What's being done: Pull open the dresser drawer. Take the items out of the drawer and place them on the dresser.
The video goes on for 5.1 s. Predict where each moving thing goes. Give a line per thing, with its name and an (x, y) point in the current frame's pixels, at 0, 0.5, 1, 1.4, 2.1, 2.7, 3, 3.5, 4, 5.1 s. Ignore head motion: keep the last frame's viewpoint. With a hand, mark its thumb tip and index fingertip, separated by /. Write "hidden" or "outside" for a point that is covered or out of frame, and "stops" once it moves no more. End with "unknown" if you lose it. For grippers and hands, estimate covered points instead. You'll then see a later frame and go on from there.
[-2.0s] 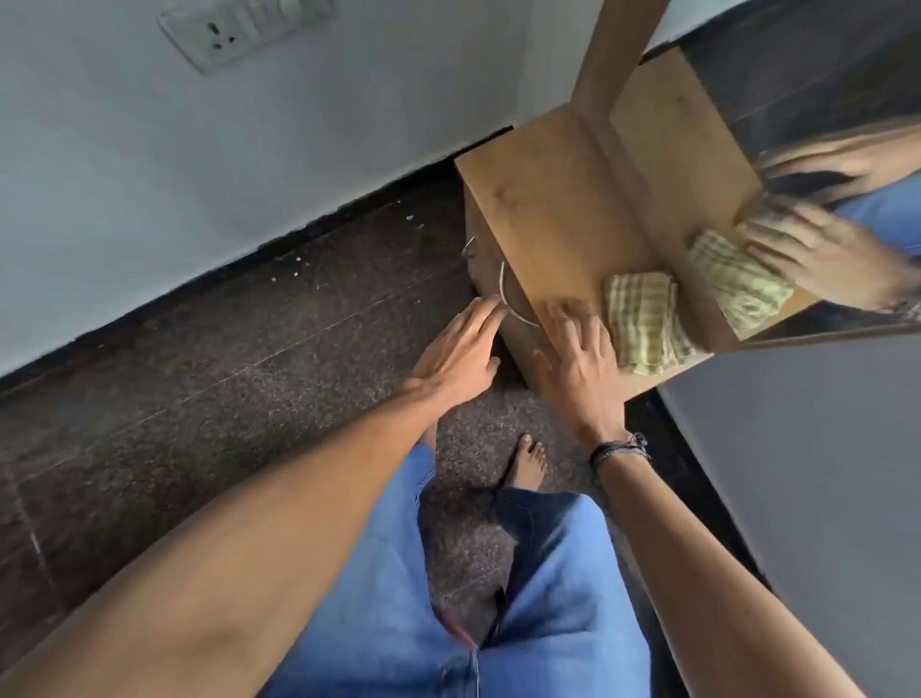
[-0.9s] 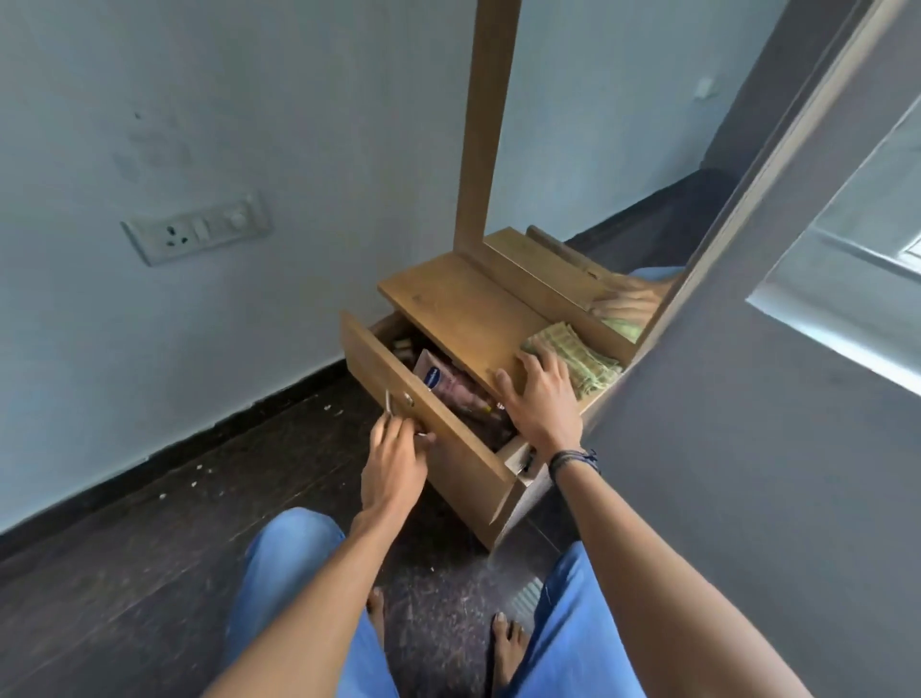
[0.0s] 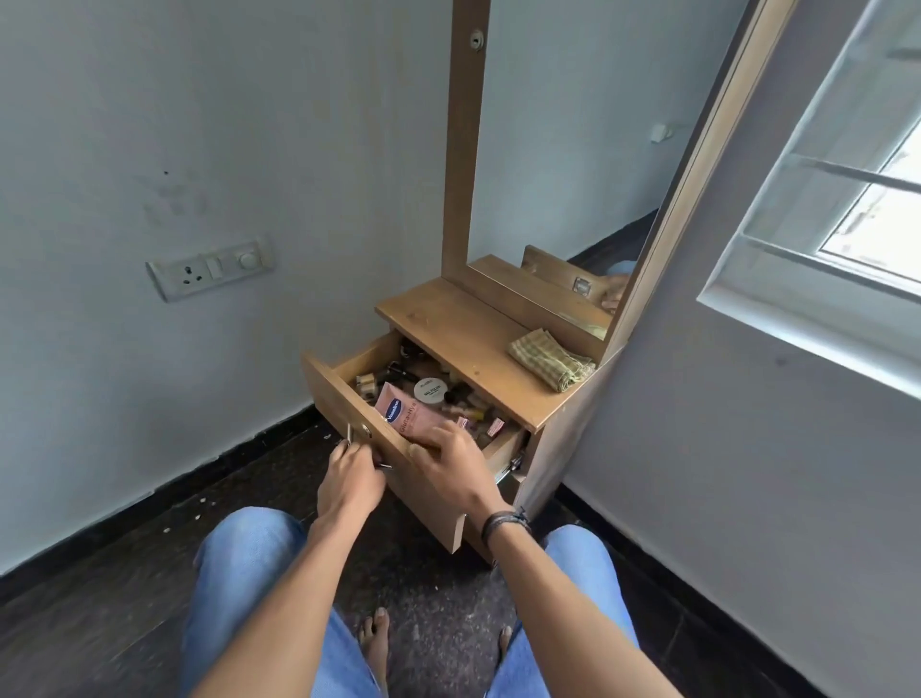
wooden dresser drawer: (410, 425) (403, 432) (386, 447) (386, 448) (386, 448) (390, 445) stops
clear plastic box: (481, 410) (481, 410) (481, 410) (481, 410) (481, 410) (481, 410) (481, 410) (481, 410) (481, 410) (443, 363)
lip balm tube with yellow cap: (465, 413) (465, 413) (465, 413) (465, 413) (465, 413) (465, 413) (465, 413) (465, 413) (434, 429) (431, 433)
left hand: (369, 466)/(372, 449) (318, 437)/(327, 434) (335, 451)/(332, 430) (337, 450)/(341, 432) (349, 440)/(362, 429) (356, 451)/(369, 441) (368, 443)/(376, 433) (386, 435)/(394, 420) (418, 425)/(416, 416) (425, 433)/(429, 404)
right hand: (413, 443)/(411, 434) (379, 469)/(376, 466) (352, 493)/(353, 491) (350, 495)/(348, 486) (350, 495)/(349, 489) (377, 491)/(370, 483) (422, 460)/(412, 457) (431, 435)/(427, 429) (452, 436)/(449, 435) (441, 433)/(433, 431)

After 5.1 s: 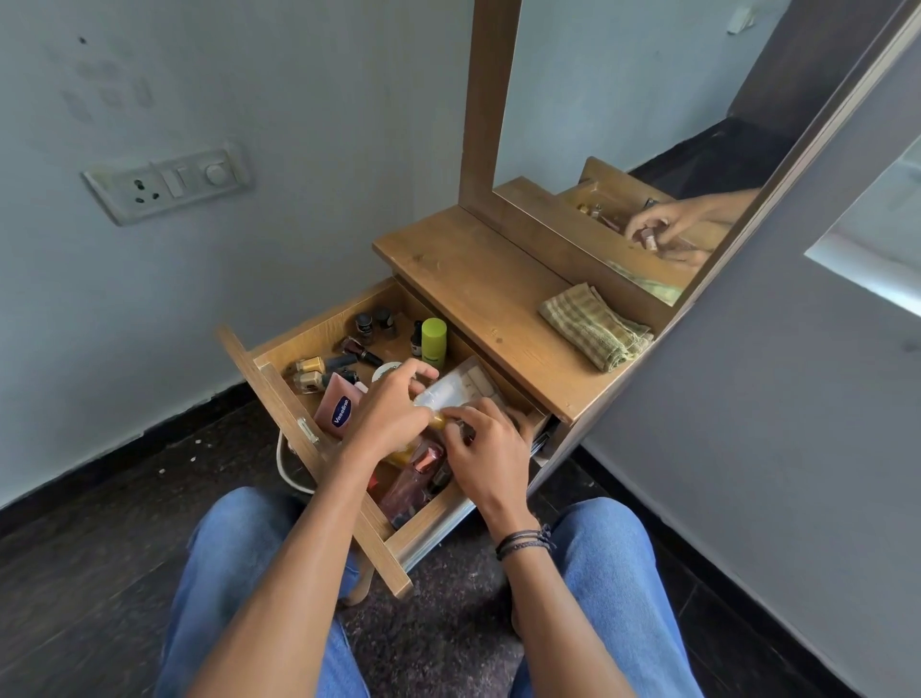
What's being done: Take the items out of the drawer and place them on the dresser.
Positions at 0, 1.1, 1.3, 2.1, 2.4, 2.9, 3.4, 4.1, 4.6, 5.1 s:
clear plastic box: (458, 391) (442, 384) (427, 376) (409, 371) (403, 343) (444, 247) (450, 236) (447, 229) (437, 233) (417, 235)
lip balm tube with yellow cap: (437, 423) (419, 436) stops
left hand: (431, 413)/(438, 376) (428, 370)/(419, 352) (397, 350)/(390, 339) (376, 343)/(374, 338) (360, 320)/(357, 313) (361, 323)/(370, 331) (386, 347)/(392, 347) (389, 354)/(392, 351) (361, 380)/(386, 351) (358, 384)/(380, 352)
right hand: (451, 417)/(441, 411) (454, 411)/(455, 392) (443, 401)/(461, 378) (404, 426)/(451, 356) (402, 398)/(444, 333) (446, 281)/(471, 248) (454, 268)/(474, 246) (451, 255)/(478, 237) (457, 250)/(471, 230) (402, 408)/(401, 394)

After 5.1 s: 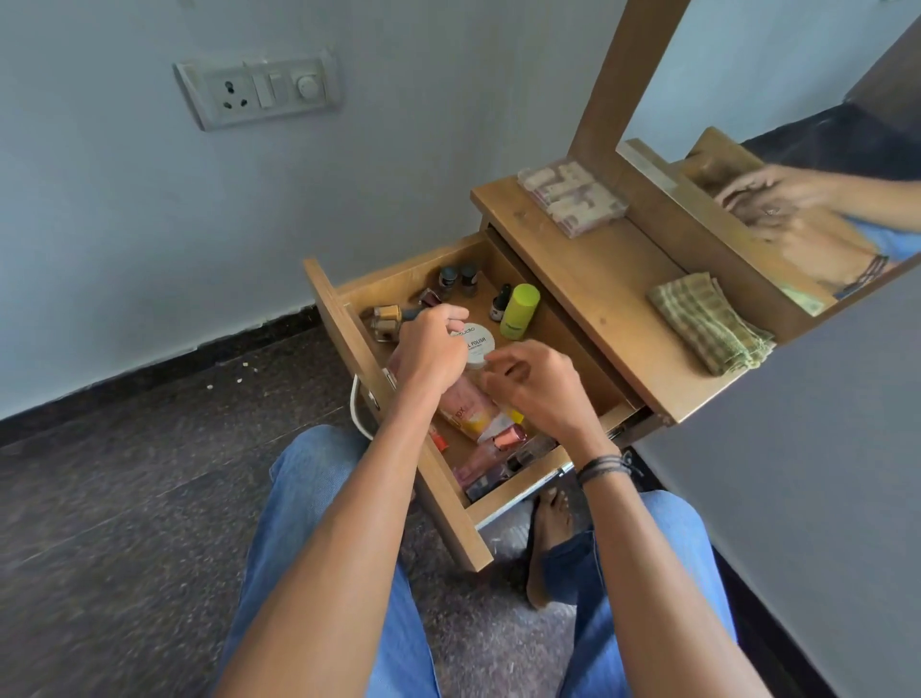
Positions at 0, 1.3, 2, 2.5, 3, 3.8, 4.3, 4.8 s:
pink Vaseline lotion tube: (462, 402) (504, 346) (532, 342) (541, 337) (520, 282) (585, 185) (595, 190) (598, 181)
left hand: (440, 341)/(465, 311) (446, 310)/(454, 297) (512, 348)/(512, 326) (520, 361)/(525, 333) (519, 329)/(510, 299) (502, 311)/(504, 297) (495, 311)/(500, 299) (493, 311)/(499, 300)
right hand: (485, 375)/(484, 360) (529, 340)/(565, 305) (561, 331)/(607, 297) (534, 332)/(593, 293) (532, 337)/(555, 306) (622, 232)/(626, 216) (645, 224)/(652, 211) (595, 215)/(619, 211)

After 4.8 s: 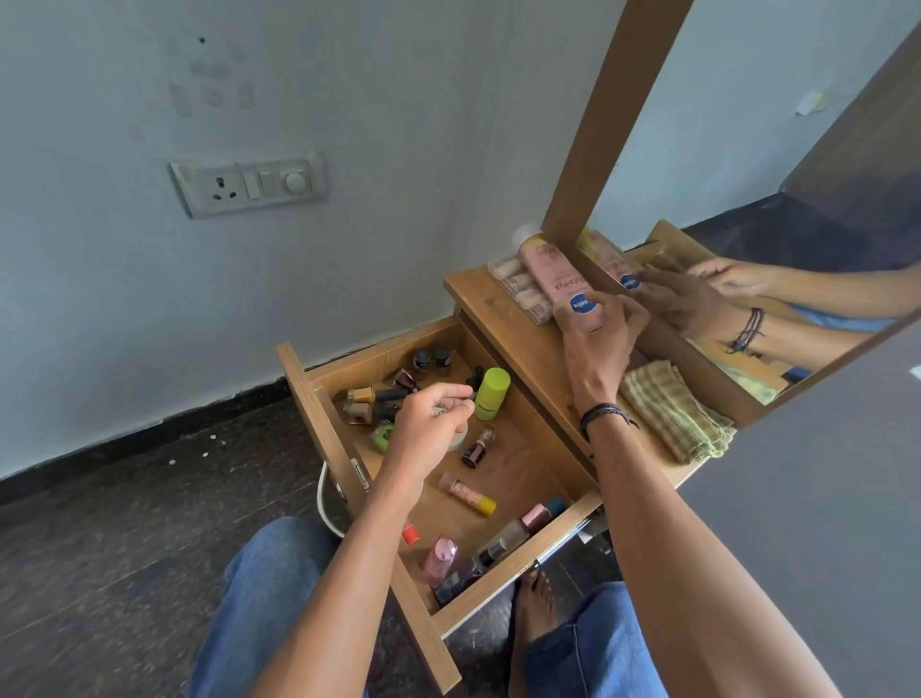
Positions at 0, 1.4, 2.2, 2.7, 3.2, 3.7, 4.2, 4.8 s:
round white cream jar: (455, 433) (455, 433) (439, 427) (515, 365) (567, 344) (579, 330) (595, 326) (595, 325)
left hand: (465, 398)/(471, 386) (428, 414)/(432, 377) (402, 408)/(395, 367) (407, 415)/(404, 371) (429, 409)/(419, 368) (437, 408)/(428, 370) (438, 408)/(430, 372) (442, 436)/(448, 397)
right hand: (559, 307)/(582, 303) (553, 314)/(544, 311) (426, 440)/(450, 408) (497, 380)/(527, 358) (553, 359)/(574, 343) (559, 354)/(567, 359) (553, 348)/(574, 349) (545, 356)/(543, 359)

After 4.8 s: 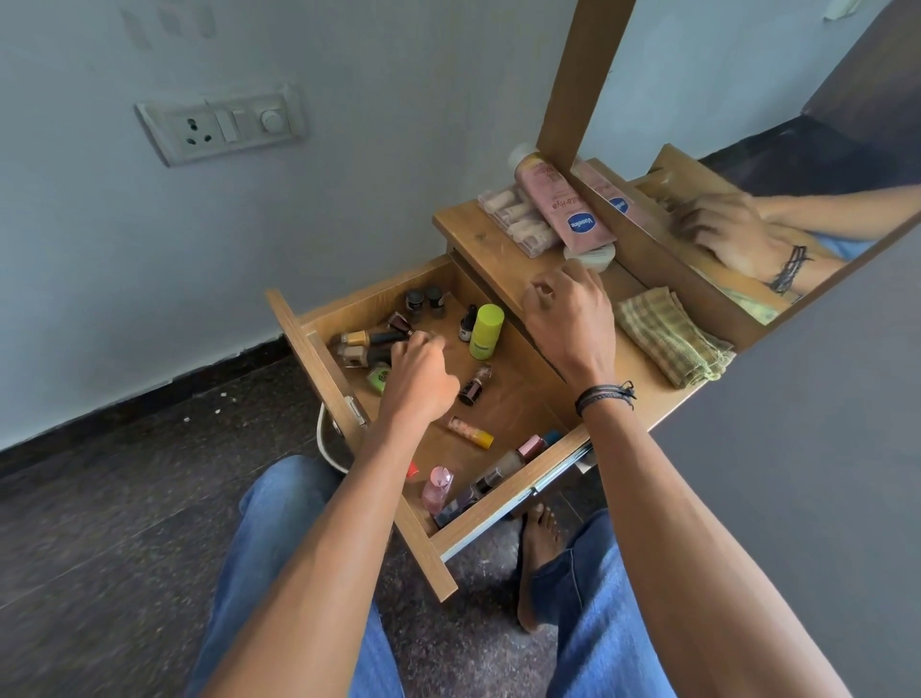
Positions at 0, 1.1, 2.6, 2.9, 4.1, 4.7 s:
lime green bottle: (486, 331) (504, 303) (562, 240) stops
black bottle with white label: (468, 324) (459, 300) (459, 276) stops
left hand: (438, 374)/(442, 337) (454, 301)/(462, 289) (463, 271)/(452, 253) stops
right hand: (537, 287)/(537, 291) (507, 303)/(521, 284) (553, 262)/(582, 247) (573, 279)/(587, 243) (584, 255)/(584, 229) (594, 264)/(591, 253)

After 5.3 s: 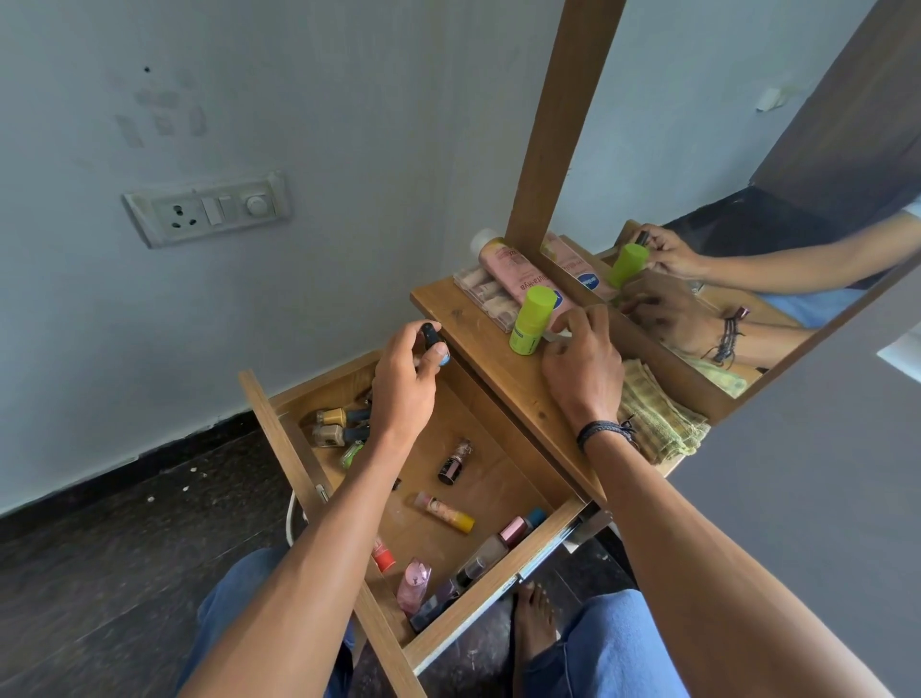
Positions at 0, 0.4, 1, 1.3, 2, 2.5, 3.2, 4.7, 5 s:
black bottle with white label: (435, 345) (473, 309) (500, 319) stops
small nail polish bottle with dark cap: (455, 462) (455, 462) (455, 462) (455, 462) (455, 462) (458, 459) (449, 418) (511, 328) (512, 337)
left hand: (440, 345)/(433, 329) (480, 306)/(475, 296) (498, 334)/(499, 306) (483, 342)/(492, 306) (433, 417)/(440, 393) (453, 477)/(447, 436) (450, 409)/(435, 382) (428, 459)/(459, 443) (440, 518)/(459, 503)
right hand: (564, 345)/(560, 330) (559, 348)/(561, 333) (531, 341)/(552, 333) (530, 341)/(547, 338) (525, 340)/(552, 352) (528, 344)/(548, 360) (467, 422)/(469, 395) (502, 343)/(523, 342) (504, 377)/(511, 374)

